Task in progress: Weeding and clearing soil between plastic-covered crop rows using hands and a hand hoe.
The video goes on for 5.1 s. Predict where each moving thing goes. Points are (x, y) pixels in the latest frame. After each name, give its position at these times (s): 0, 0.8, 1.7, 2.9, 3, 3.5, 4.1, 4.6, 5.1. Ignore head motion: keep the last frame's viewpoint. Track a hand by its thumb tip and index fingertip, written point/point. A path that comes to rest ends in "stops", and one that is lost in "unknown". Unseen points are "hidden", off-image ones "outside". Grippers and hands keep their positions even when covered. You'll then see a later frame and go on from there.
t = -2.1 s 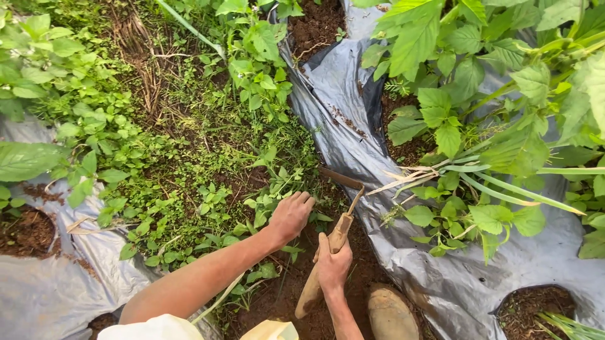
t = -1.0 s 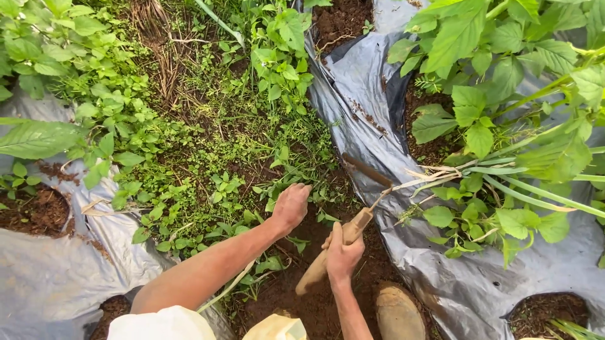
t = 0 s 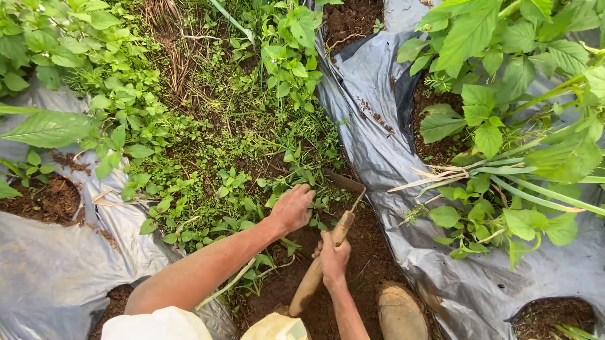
wooden-handled hand hoe: (340, 231) (353, 217) (354, 214) (352, 205) (347, 205) (348, 211) (341, 213) (347, 220) (354, 214)
clump of leafy green weeds: (295, 179) (291, 185) (294, 187) (290, 193) (288, 193) (290, 202) (289, 204) (291, 205) (292, 211)
left hand: (310, 209)/(311, 197) (321, 184)/(321, 191) (322, 185)/(325, 192) (322, 182)/(313, 177) (319, 184)/(311, 173) (319, 184)/(318, 181) stops
right hand: (326, 232)/(325, 236) (338, 218)/(340, 226) (340, 217)/(342, 222) (335, 208)/(337, 214) (335, 212)/(336, 217) (334, 214)/(334, 230) (333, 217)/(330, 223) (334, 219)/(334, 229) (340, 211)/(337, 223)

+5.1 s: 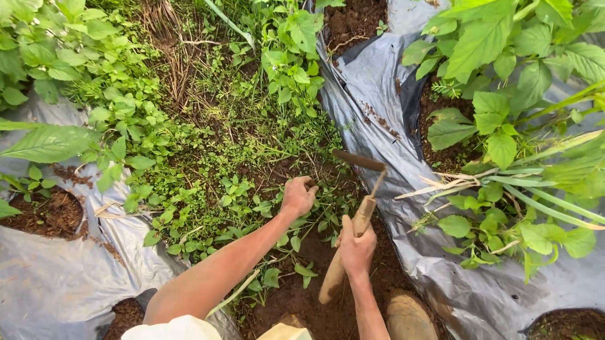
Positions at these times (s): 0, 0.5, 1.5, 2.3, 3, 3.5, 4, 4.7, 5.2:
wooden-handled hand hoe: (359, 221) (351, 220) (342, 244) (342, 252) (328, 261) (313, 262) (325, 244) (317, 249) (307, 276)
clump of leafy green weeds: (296, 217) (293, 217) (289, 222) (289, 216) (271, 224) (256, 237) (242, 249) (236, 256) (249, 272)
left hand: (319, 189)/(320, 190) (313, 201)/(312, 201) (320, 217)/(319, 199) (310, 226)/(320, 218) (297, 238)/(301, 224) (285, 248)/(284, 231) (278, 274)/(288, 254) (245, 264)/(264, 256) (298, 228)/(299, 206)
right hand: (345, 218)/(343, 231) (336, 219)/(334, 227) (326, 238)/(322, 249) (330, 245)/(326, 253) (312, 255)/(309, 265) (299, 259)/(296, 262) (312, 237)/(310, 247) (301, 249)/(304, 255) (291, 281)/(295, 292)

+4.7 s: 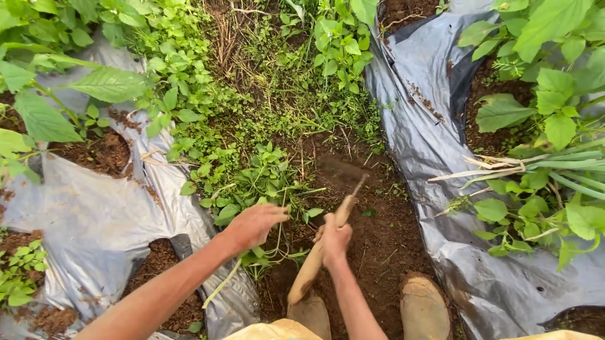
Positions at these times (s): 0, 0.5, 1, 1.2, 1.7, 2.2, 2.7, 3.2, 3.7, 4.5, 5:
wooden-handled hand hoe: (338, 219) (328, 240) (371, 254) (338, 256) (342, 246) (318, 233) (342, 231) (348, 229) (390, 205) (395, 193) (362, 196)
clump of leafy green weeds: (263, 212) (273, 229) (273, 229) (268, 233) (256, 240) (274, 234) stops
left hand: (269, 224)/(286, 219) (326, 193)/(328, 175) (308, 196)/(311, 188) (296, 213)/(310, 209) (281, 243)/(274, 237) (287, 206)/(285, 176) (312, 197)/(305, 176) (309, 205)/(295, 207) (324, 188)/(327, 173) (340, 157)/(347, 152) (259, 198)/(259, 195)
right hand: (323, 217)/(325, 224) (312, 243)/(315, 253) (353, 245)/(352, 252) (322, 250)/(320, 253) (327, 240)/(324, 242) (303, 240)/(304, 242) (335, 244)/(349, 243) (341, 244)/(346, 243) (374, 211)/(381, 218) (377, 194)/(379, 200) (347, 196)/(349, 203)

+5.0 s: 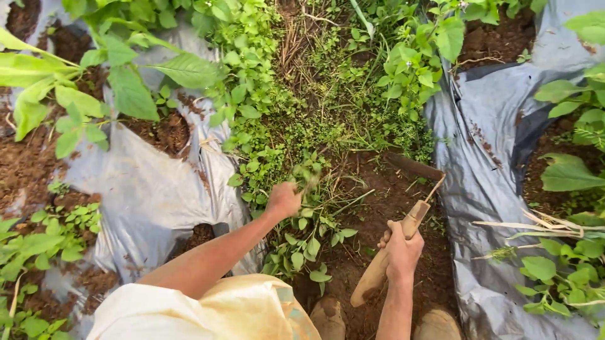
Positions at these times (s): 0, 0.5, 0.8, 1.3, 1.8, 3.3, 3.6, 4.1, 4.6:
wooden-handled hand hoe: (406, 227) (353, 230) (361, 239) (399, 234) (390, 230) (406, 228) (408, 229) (404, 235) (413, 246)
left hand: (297, 204)/(297, 201) (330, 189)/(340, 172) (333, 200)/(325, 183) (318, 207)/(333, 194) (339, 228)/(339, 227) (345, 188)/(366, 177) (343, 180)/(345, 184) (343, 226)/(342, 227) (343, 235)/(326, 225)
right hand: (390, 223)/(393, 231) (341, 230)/(341, 237) (348, 246)/(351, 251) (385, 230)/(382, 236) (379, 231)/(377, 237) (392, 226)/(393, 234) (393, 227)/(396, 235) (389, 233)/(390, 241) (399, 243)/(398, 251)

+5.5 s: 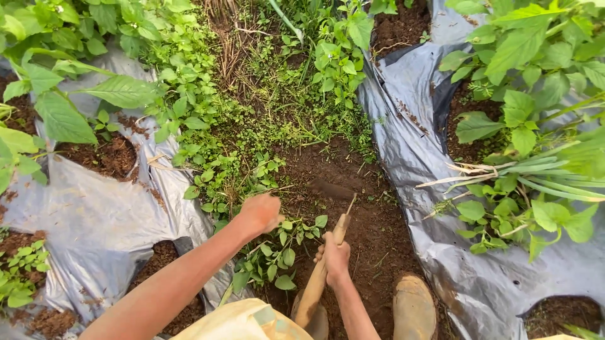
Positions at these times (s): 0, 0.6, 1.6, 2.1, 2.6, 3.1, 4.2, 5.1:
wooden-handled hand hoe: (337, 236) (346, 247) (418, 251) (482, 281) (488, 273) (483, 275) (451, 266) (431, 257)
left hand: (285, 218)/(270, 223) (311, 213)/(310, 208) (360, 225)/(355, 224) (395, 207)/(388, 187) (388, 202)/(390, 197) (384, 207)/(384, 197) (376, 207)/(377, 204) (377, 198)/(380, 202)
right hand: (323, 237)/(323, 239) (333, 256)/(347, 260) (401, 243)/(398, 260) (455, 263)/(452, 272) (461, 258)/(460, 267) (454, 259)/(456, 264) (429, 254)/(427, 265) (413, 247)/(410, 256)

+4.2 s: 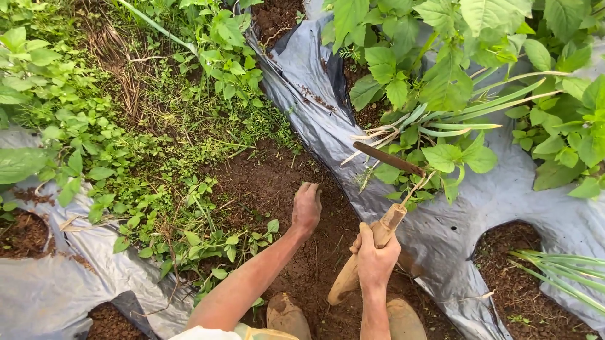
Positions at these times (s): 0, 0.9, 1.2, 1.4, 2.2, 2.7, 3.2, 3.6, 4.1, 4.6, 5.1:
wooden-handled hand hoe: (382, 229) (366, 226) (366, 226) (370, 230) (351, 248) (361, 239) (355, 226) (362, 227) (363, 236) (366, 248) (366, 248)
dry pale onion leaf: hidden hidden hidden hidden hidden hidden (380, 143) (380, 143) (377, 147) (366, 218) hidden
left hand: (320, 191)/(321, 188) (317, 183)/(320, 186) (319, 190)/(323, 189) (300, 209)/(306, 212) (222, 270)/(239, 236) (317, 209)/(321, 213) (361, 179)/(357, 173) (375, 179)/(378, 156) (378, 181)/(376, 178) (362, 217)/(361, 212) (378, 187)/(393, 179)
right hand: (362, 224)/(362, 236) (348, 222)/(348, 232) (347, 222)/(347, 234) (350, 227)/(353, 246) (338, 255)/(341, 258) (355, 248)/(357, 239) (347, 233)/(351, 229) (351, 225)/(355, 221) (355, 231)/(365, 226) (417, 224)/(420, 220) (417, 195)/(411, 196)

